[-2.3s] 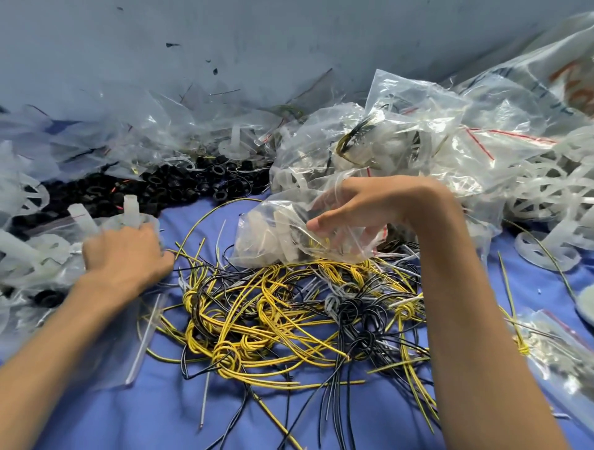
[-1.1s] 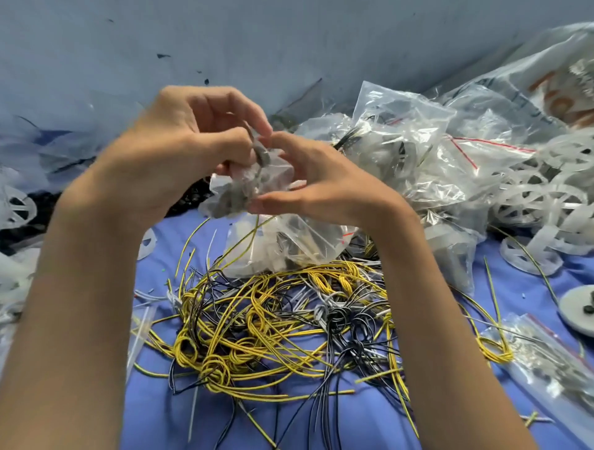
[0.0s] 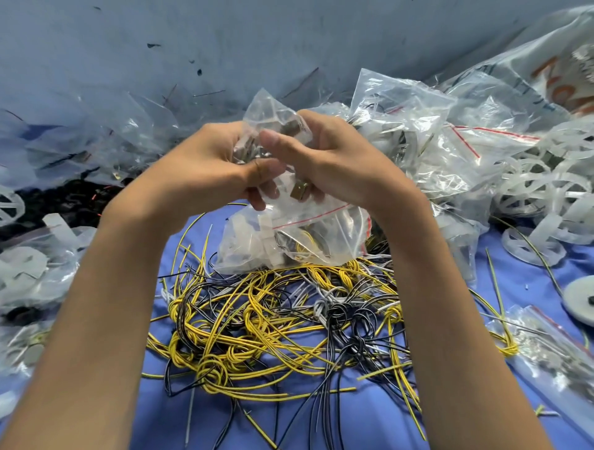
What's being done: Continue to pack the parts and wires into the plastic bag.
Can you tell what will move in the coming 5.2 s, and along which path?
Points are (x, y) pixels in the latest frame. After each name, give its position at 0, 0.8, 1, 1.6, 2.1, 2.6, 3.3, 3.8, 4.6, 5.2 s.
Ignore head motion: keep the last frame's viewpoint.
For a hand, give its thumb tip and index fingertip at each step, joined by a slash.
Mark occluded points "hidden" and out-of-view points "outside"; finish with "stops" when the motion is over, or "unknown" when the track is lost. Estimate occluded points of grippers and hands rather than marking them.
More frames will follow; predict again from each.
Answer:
clear red-striped zip bag with wires and plastic parts: (292, 237) (292, 237) (292, 237) (315, 237) (291, 234) (318, 232) (290, 225) (282, 216) (264, 212) (263, 213)
small clear bag of metal parts: (271, 139) (304, 133) (322, 140) (394, 149) (362, 198) hidden hidden hidden hidden hidden
left hand: (285, 162)/(287, 166) (282, 123)/(272, 120) (315, 157)/(297, 146) (351, 202)/(341, 188) (332, 219)/(330, 219) (298, 199)/(300, 177) (275, 187)/(312, 156) (292, 194)/(283, 147) (234, 160)/(253, 166) (232, 167)/(239, 172)
right hand: (251, 136)/(275, 153) (298, 144)/(312, 124) (317, 137)/(329, 123) (385, 146)/(389, 136) (352, 190)/(359, 185) (325, 216)/(323, 224) (285, 213)/(279, 193) (281, 204)/(287, 179) (275, 227)/(296, 217) (288, 220)/(305, 222)

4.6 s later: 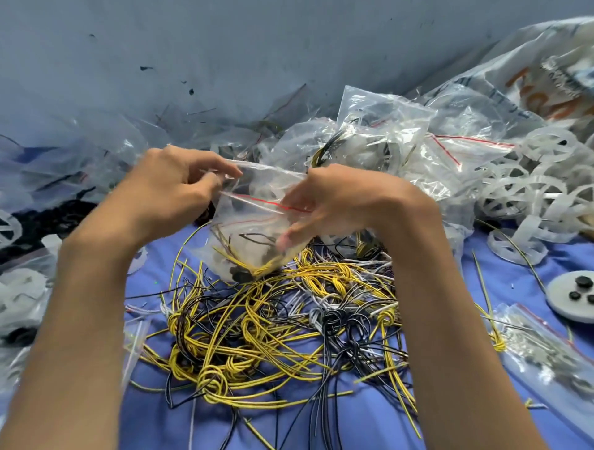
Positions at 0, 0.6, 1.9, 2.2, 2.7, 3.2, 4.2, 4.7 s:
clear red-striped zip bag with wires and plastic parts: (258, 225) (255, 225) (251, 226) (249, 227) (246, 227) (266, 229) stops
left hand: (227, 177)/(246, 181) (226, 183)/(233, 188) (193, 170)/(186, 164) (194, 170)/(182, 162) (181, 166)/(177, 162) (209, 189)/(209, 189) (218, 189)/(217, 187) (229, 194)/(228, 191)
right hand: (269, 238)/(289, 228) (281, 231)/(297, 232) (314, 217)/(306, 200) (308, 205)/(310, 199) (317, 194)/(320, 190) (329, 181)/(328, 173) (311, 187)/(308, 172) (308, 188)/(303, 166)

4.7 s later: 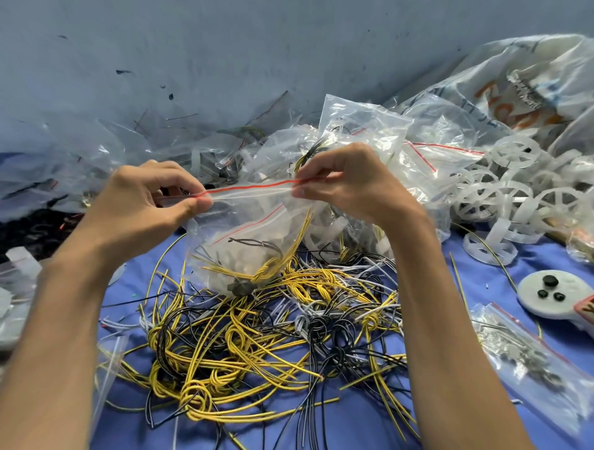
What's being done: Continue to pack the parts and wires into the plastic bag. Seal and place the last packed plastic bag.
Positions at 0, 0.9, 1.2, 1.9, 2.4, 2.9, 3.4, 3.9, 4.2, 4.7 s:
left hand: (211, 203)/(210, 200) (223, 198)/(222, 197) (234, 202)/(233, 200) (239, 205)/(240, 202) (247, 201)/(252, 202) (242, 194)/(250, 192) (240, 184)/(239, 191) (245, 182)/(232, 204) (241, 170)/(236, 192) (235, 185)/(236, 195)
right hand: (291, 196)/(286, 174) (288, 194)/(286, 182) (285, 194)/(281, 184) (276, 199)/(274, 194) (259, 201)/(258, 199) (260, 190)/(258, 195) (258, 185)/(258, 192) (249, 183)/(258, 200) (249, 171)/(260, 190) (253, 184)/(259, 196)

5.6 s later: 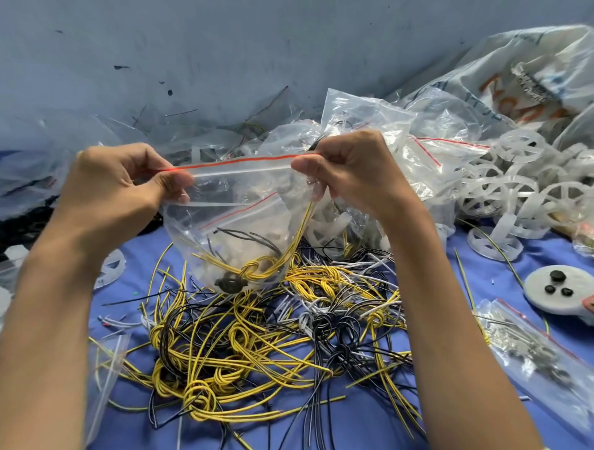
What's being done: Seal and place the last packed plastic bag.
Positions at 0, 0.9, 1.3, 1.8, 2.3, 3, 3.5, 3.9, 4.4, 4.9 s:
clear red-striped zip bag with wires and plastic parts: (241, 225) (249, 242) (243, 239) (242, 240) (244, 236) (248, 219) (241, 213) (286, 163) (279, 198) (291, 183)
left hand: (190, 171)/(187, 181) (243, 190)/(247, 189) (219, 193)/(235, 192) (220, 187)/(233, 193) (205, 188)/(208, 196) (202, 148)/(189, 162) (173, 82)/(169, 92) (215, 126)/(191, 102) (268, 216)/(257, 193) (277, 236)/(254, 185)
right hand: (290, 164)/(305, 178) (253, 191)/(253, 185) (240, 184)/(244, 190) (252, 181)/(260, 192) (274, 185)/(273, 189) (311, 164)/(310, 163) (255, 222)/(261, 221) (287, 158)/(290, 177) (284, 203)/(279, 198) (234, 197)/(236, 169)

